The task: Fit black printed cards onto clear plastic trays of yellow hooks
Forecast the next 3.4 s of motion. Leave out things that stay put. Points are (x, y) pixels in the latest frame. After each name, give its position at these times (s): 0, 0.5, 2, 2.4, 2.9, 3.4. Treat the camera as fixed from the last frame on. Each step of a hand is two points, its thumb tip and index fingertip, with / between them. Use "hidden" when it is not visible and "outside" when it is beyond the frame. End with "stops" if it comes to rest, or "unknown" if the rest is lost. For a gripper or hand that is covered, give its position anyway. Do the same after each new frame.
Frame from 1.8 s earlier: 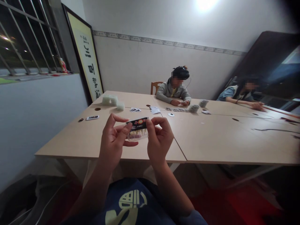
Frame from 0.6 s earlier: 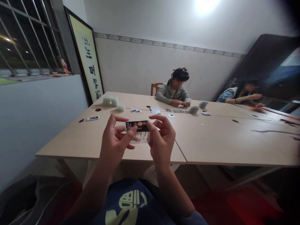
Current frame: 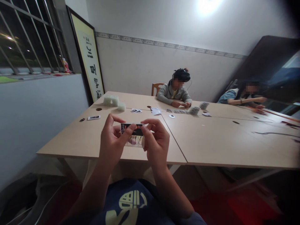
clear hook tray with black printed card: (133, 134) (134, 135) (136, 132) (141, 136) (139, 134) (138, 126)
left hand: (139, 123)/(123, 125) (134, 122)/(124, 125) (130, 129)/(127, 121) (135, 134)/(132, 127) (135, 131)/(135, 124) (134, 122)/(134, 118)
right hand: (142, 126)/(142, 125) (142, 126)/(142, 127) (142, 129)/(145, 119) (139, 124)/(147, 126) (141, 124)/(143, 126) (143, 122)/(142, 122)

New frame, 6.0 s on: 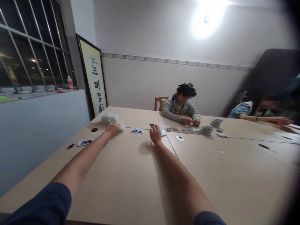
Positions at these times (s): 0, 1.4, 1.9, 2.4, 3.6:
clear plastic tray of yellow hooks: (120, 127) (141, 150) stops
black printed card with white backing: hidden hidden (138, 130) (139, 129) (129, 110)
left hand: (124, 129)/(123, 125) (138, 143)/(139, 138) (137, 131)/(135, 128) (139, 124)/(137, 123) (127, 108)/(123, 106)
right hand: (148, 129)/(150, 126) (136, 132)/(139, 130) (143, 126)/(146, 124) (141, 127)/(143, 125) (137, 127)/(138, 126)

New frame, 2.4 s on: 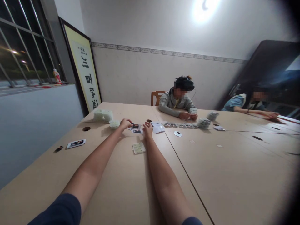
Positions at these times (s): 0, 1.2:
black printed card with white backing: (135, 126) (122, 106)
left hand: (135, 122)/(133, 121) (119, 104)/(114, 101)

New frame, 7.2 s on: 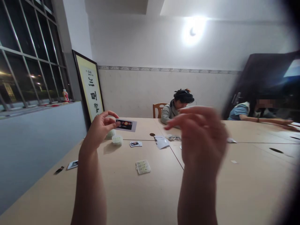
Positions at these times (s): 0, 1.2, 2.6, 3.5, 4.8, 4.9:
black printed card with white backing: (126, 125) (134, 123) (137, 127) stops
left hand: (124, 124)/(117, 120) (136, 128)/(136, 123) (134, 131)/(137, 135) (132, 133)/(141, 135) stops

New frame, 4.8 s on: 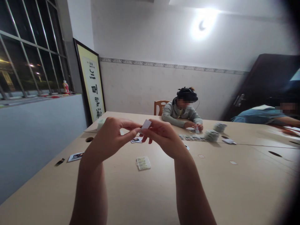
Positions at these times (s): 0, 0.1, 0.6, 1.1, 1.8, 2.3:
left hand: (140, 129)/(149, 130) (141, 130)/(149, 131) (141, 128)/(146, 131) (140, 127)/(141, 130) (145, 127)/(139, 129) (142, 128)/(139, 132)

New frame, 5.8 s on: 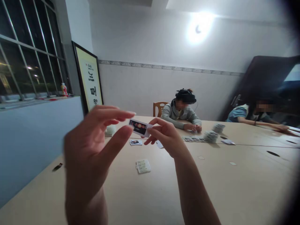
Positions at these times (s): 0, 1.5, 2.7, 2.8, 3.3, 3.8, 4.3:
black printed card with white backing: (140, 128) (150, 130) (148, 130) (148, 130) (148, 129) (149, 130) (150, 131)
right hand: (145, 128)/(149, 130) (148, 127)/(150, 133) (150, 132)/(150, 137) (150, 132)/(151, 137) (150, 128)/(153, 131) (148, 130)/(149, 127) (148, 129)/(149, 127)

